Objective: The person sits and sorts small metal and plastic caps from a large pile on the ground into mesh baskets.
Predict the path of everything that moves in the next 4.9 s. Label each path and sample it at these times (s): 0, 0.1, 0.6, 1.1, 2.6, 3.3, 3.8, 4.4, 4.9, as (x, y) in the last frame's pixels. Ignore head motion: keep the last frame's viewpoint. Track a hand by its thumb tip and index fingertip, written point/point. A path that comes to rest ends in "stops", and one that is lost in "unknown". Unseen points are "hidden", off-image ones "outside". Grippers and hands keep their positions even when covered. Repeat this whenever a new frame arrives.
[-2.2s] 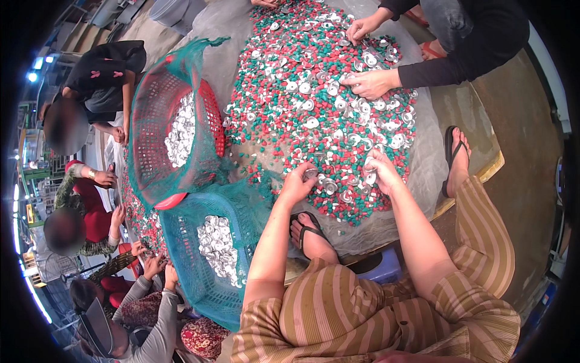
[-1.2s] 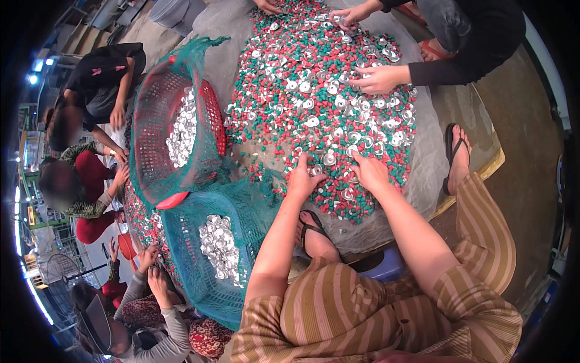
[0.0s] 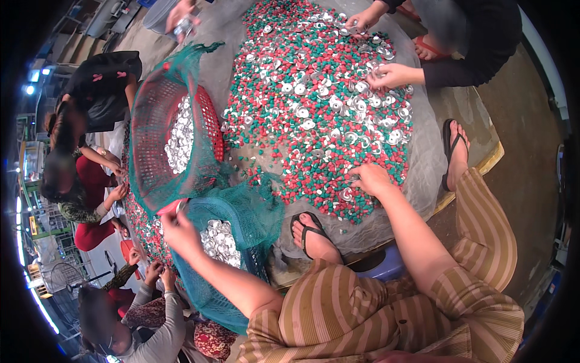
bunch of silver metal caps: hidden hidden (372, 174) (372, 180) (380, 191) (370, 182) (351, 166) (262, 214) hidden
left hand: (179, 209)/(176, 213) (178, 229)/(170, 231) (293, 156)/(288, 153) (322, 165)/(317, 157) (342, 199)/(342, 193) (335, 187)/(327, 183) (227, 211)/(202, 207) (245, 198)/(255, 195) (243, 149)/(237, 143)
right hand: (356, 187)/(354, 176) (356, 185)/(354, 176) (367, 165)/(367, 165) (369, 190)/(371, 181) (376, 200)/(383, 188) (363, 181)/(364, 182) (342, 174)/(345, 169) (307, 189)/(301, 166) (383, 131)/(390, 115)

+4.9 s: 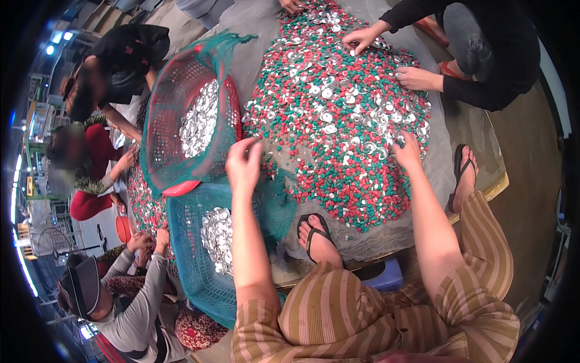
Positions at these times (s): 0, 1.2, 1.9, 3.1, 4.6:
bunch of silver metal caps: hidden hidden (341, 185) (340, 170) (340, 172)
left hand: (257, 145)/(252, 139) (336, 171)/(335, 163) (344, 194)/(346, 177) (341, 175)/(338, 164) (345, 176)/(345, 171)
right hand: (394, 146)/(402, 131) (394, 134)/(401, 125) (362, 179)/(361, 167) (372, 167)/(371, 159) (379, 169)/(382, 166)

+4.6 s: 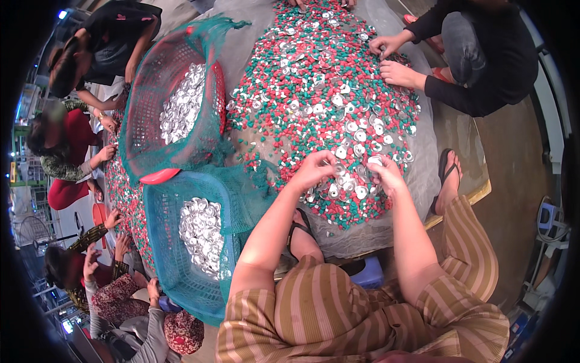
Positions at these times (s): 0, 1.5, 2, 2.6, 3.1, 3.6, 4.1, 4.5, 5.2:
bunch of silver metal caps: (330, 166) (300, 174) (297, 178) (294, 182) (304, 192) hidden hidden hidden hidden
bunch of silver metal caps: (375, 164) (363, 171) (369, 166) (370, 164) (306, 190) hidden hidden hidden hidden
left hand: (335, 170)/(335, 165) (311, 179)/(304, 174) (259, 180)/(253, 166) (297, 178)/(297, 174) (296, 172)/(310, 172) (166, 198)/(159, 199) (320, 180)/(319, 177) (310, 181)/(302, 172) (303, 177)/(304, 177)
right hand: (369, 166)/(371, 163) (359, 175)/(364, 171) (361, 174)/(370, 160) (365, 150)/(364, 153) (302, 196)/(300, 177) (365, 185)/(372, 179) (361, 176)/(370, 176) (364, 170)/(359, 170) (356, 175)/(363, 172)

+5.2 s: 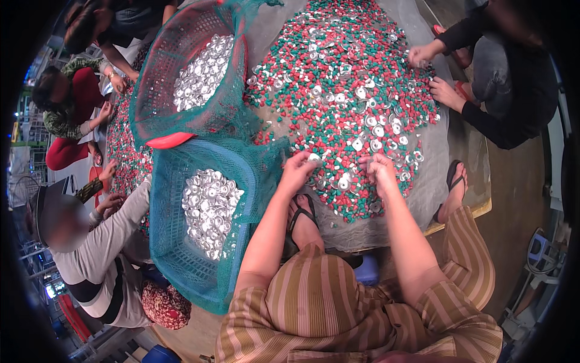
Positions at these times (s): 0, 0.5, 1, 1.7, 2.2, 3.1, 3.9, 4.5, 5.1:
bunch of silver metal caps: (313, 160) (332, 188) (333, 187) (308, 173) (300, 177) (292, 171) (325, 175) (263, 173) hidden
bunch of silver metal caps: (372, 167) (354, 174) (382, 174) (361, 183) (370, 169) (355, 171) (329, 174) hidden hidden
left hand: (315, 163)/(316, 163) (340, 187)/(337, 180) (343, 192)/(336, 186) (307, 169)/(307, 170) (311, 181)/(305, 178) (299, 173)/(289, 171) (318, 159)/(328, 157) (249, 164)/(257, 157) (286, 200)/(278, 197)
right hand: (368, 169)/(376, 168) (352, 182)/(353, 171) (377, 165)/(375, 158) (357, 196)/(360, 184) (365, 161)/(367, 170) (348, 168)/(353, 166) (321, 175)/(328, 170) (383, 147)/(395, 139) (380, 156)/(387, 146)

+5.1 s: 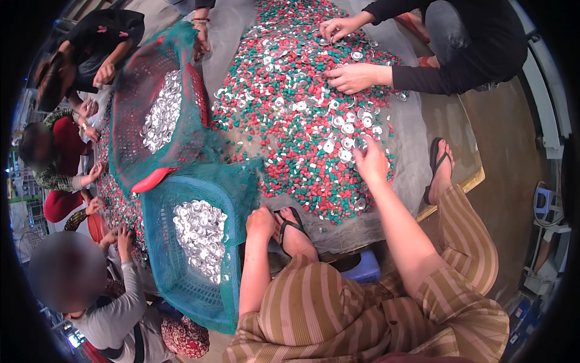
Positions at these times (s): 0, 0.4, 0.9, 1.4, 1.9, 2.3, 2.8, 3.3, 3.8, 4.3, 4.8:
bunch of silver metal caps: (362, 148) (363, 157) (395, 154) (395, 166) (379, 165) (388, 154) (386, 158) (363, 162) (380, 162) (382, 162) (380, 156)
bunch of silver metal caps: hidden hidden hidden hidden hidden hidden (333, 169) (319, 148) (325, 140) (343, 157) (344, 150)
left hand: (273, 215)/(264, 213) (269, 209)/(261, 205) (299, 201)/(298, 194) (362, 189)/(365, 183) (363, 194)/(362, 189) (360, 203)/(363, 195) (337, 175)/(341, 169) (324, 149)/(322, 144) (332, 144)/(324, 137) (344, 159)/(342, 151) (344, 152)/(347, 143)
right hand: (357, 154)/(362, 142) (356, 167)/(366, 153) (388, 163)/(391, 149) (392, 167)/(395, 165) (371, 165)/(379, 164) (382, 151)/(383, 148) (384, 155)/(385, 150) (358, 165)/(361, 163) (372, 156)/(375, 155) (382, 150)/(380, 154) (373, 156)/(379, 151)

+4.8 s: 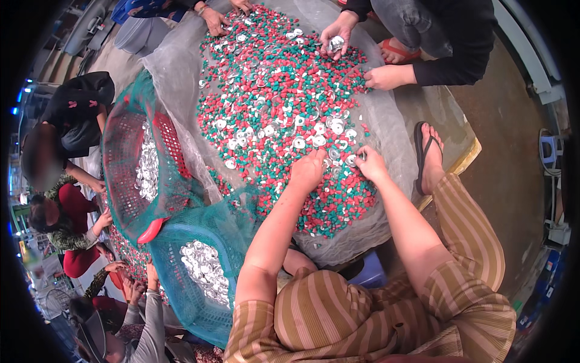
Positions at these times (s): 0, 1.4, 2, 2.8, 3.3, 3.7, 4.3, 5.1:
bunch of silver metal caps: hidden hidden hidden (338, 163) (353, 158) (325, 170) (325, 173) (339, 177)
bunch of silver metal caps: hidden hidden hidden hidden (273, 173) (292, 180) (289, 190) (247, 194)
left hand: (322, 165)/(323, 155) (156, 246)/(163, 247) (314, 159)/(319, 142) (297, 171)/(295, 163) (278, 177)/(279, 170) (296, 182)/(292, 179) (296, 195)/(289, 185) (247, 198)/(241, 193)
right hand: (354, 160)/(359, 152) (342, 173)/(346, 166) (353, 155)/(345, 137) (339, 164)/(340, 159) (349, 154)/(347, 150) (314, 177)/(313, 170) (314, 172)/(324, 170) (331, 183)/(337, 181)

